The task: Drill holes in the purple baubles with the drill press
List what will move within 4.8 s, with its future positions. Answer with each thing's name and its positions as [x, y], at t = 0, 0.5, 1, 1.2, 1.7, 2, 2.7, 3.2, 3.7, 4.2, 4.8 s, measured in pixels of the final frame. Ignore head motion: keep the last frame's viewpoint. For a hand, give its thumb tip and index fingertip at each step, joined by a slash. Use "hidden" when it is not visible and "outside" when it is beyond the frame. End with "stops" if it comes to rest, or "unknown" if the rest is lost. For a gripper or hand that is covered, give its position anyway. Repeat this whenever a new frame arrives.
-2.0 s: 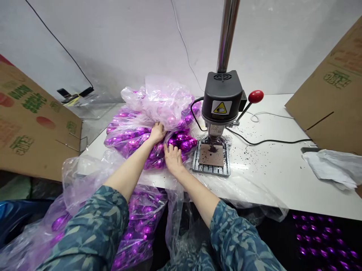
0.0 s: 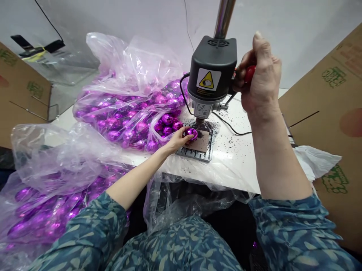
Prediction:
shiny purple bauble: [192, 135] [195, 134] [197, 135] [198, 135] [197, 136] [197, 136] [198, 136] [192, 143] [190, 188] hidden hidden
drill press lever with red knob: [251, 75] [251, 74] [249, 76] [250, 79] [258, 100] [256, 119] [247, 135] [260, 90] [257, 86] [253, 90] [247, 90]
left hand: [195, 135]/[192, 128] [199, 140]/[195, 130] [201, 142]/[196, 132] [201, 142]/[196, 132] [201, 142]/[196, 131] [202, 142]/[197, 131] [200, 142]/[196, 131] [197, 148]/[189, 137] [194, 198]/[200, 189] [179, 128]/[181, 124] [187, 129]/[182, 122]
right hand: [256, 10]/[243, 65] [251, 16]/[242, 69] [250, 27]/[247, 66] [260, 21]/[250, 75] [258, 67]/[236, 104] [233, 90]/[228, 125] [226, 122]/[227, 138] [242, 66]/[230, 91] [250, 56]/[236, 92] [251, 57]/[237, 95] [285, 60]/[241, 97]

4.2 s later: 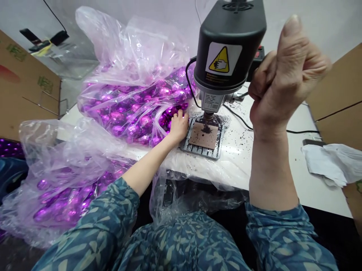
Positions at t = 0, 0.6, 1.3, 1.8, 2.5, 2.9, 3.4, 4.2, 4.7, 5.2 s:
shiny purple bauble: [182, 114] [190, 124] [199, 133] [205, 133] stops
drill press lever with red knob: [277, 75] [292, 75] [294, 77] [292, 79] [274, 105] [263, 119] [260, 125] [255, 128] [268, 109] [253, 128]
left hand: [185, 123]/[187, 118] [194, 124]/[189, 116] [203, 135]/[199, 126] [209, 138]/[204, 126] stops

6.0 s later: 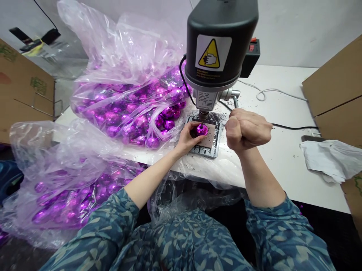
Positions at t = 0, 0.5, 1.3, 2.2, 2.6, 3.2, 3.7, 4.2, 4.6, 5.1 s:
shiny purple bauble: [202, 130] [202, 130] [202, 130] [202, 130] [202, 130] [202, 129] [202, 130] [189, 139] [186, 140] [190, 149]
drill press lever with red knob: [246, 129] [256, 112] [242, 129] [276, 66] [250, 123] [240, 131] [255, 110] [272, 61] [270, 46] [272, 42]
left hand: [207, 136]/[200, 125] [207, 136]/[200, 124] [206, 136]/[200, 124] [206, 135]/[200, 124] [207, 136]/[200, 124] [207, 135]/[200, 125] [207, 136]/[199, 124] [192, 143]/[185, 131] [181, 135]/[183, 129] [191, 158]/[188, 140]
right hand: [232, 115]/[239, 134] [244, 87]/[243, 123] [226, 122]/[238, 139] unknown

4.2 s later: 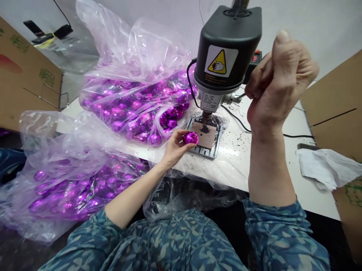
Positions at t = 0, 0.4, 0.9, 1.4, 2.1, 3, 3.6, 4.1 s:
shiny purple bauble: [191, 139] [188, 140] [192, 147] [186, 146] [201, 178] [201, 187] hidden hidden
drill press lever with red knob: [271, 74] [271, 61] [273, 58] [274, 58] [275, 59] [286, 58] [280, 57] [264, 70]
left hand: [194, 143]/[187, 131] [184, 135]/[187, 129] [193, 156]/[191, 139] [177, 141]/[189, 140] [203, 189]/[201, 172] [203, 198]/[207, 188] [176, 118]/[179, 111] unknown
right hand: [298, 38]/[267, 80] [312, 11]/[266, 50] [309, 19]/[265, 53] [306, 26]/[263, 49] [306, 25]/[266, 50] [320, 17]/[267, 55] [303, 21]/[262, 51] [274, 39]/[258, 65]

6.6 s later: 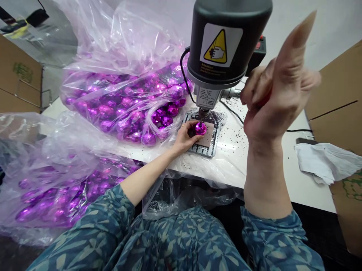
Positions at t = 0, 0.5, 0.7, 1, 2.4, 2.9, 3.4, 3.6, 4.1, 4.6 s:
shiny purple bauble: hidden hidden hidden hidden hidden [171, 110] [191, 121] [191, 125] [196, 125] [200, 130]
drill press lever with red knob: [271, 87] [255, 115] [253, 120] [246, 128] [270, 85] [272, 81] [277, 82] [278, 83] [278, 84] [281, 85]
left hand: [203, 136]/[198, 123] [202, 137]/[199, 123] [203, 136]/[199, 123] [203, 136]/[199, 123] [191, 197]/[199, 190] [169, 123]/[175, 116] [188, 115]/[189, 116] [192, 121]/[186, 116] [199, 130]/[193, 120] [205, 136]/[198, 124]
right hand: [321, 63]/[288, 13] [251, 85]/[241, 125] [244, 97]/[238, 129] [232, 115]/[234, 136] [277, 35]/[248, 99] [276, 33]/[251, 93] [280, 29]/[254, 96] [284, 32]/[256, 95] [286, 35]/[257, 95] [284, 41]/[257, 97]

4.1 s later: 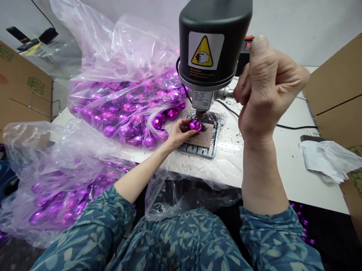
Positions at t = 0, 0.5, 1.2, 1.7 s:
drill press lever with red knob: [261, 83] [263, 84] [249, 113] [242, 126]
left hand: [198, 132]/[192, 121] [204, 137]/[197, 126] stops
right hand: [258, 38]/[245, 94] [255, 43]/[245, 96] [239, 87]/[238, 122] [228, 113]/[232, 134]

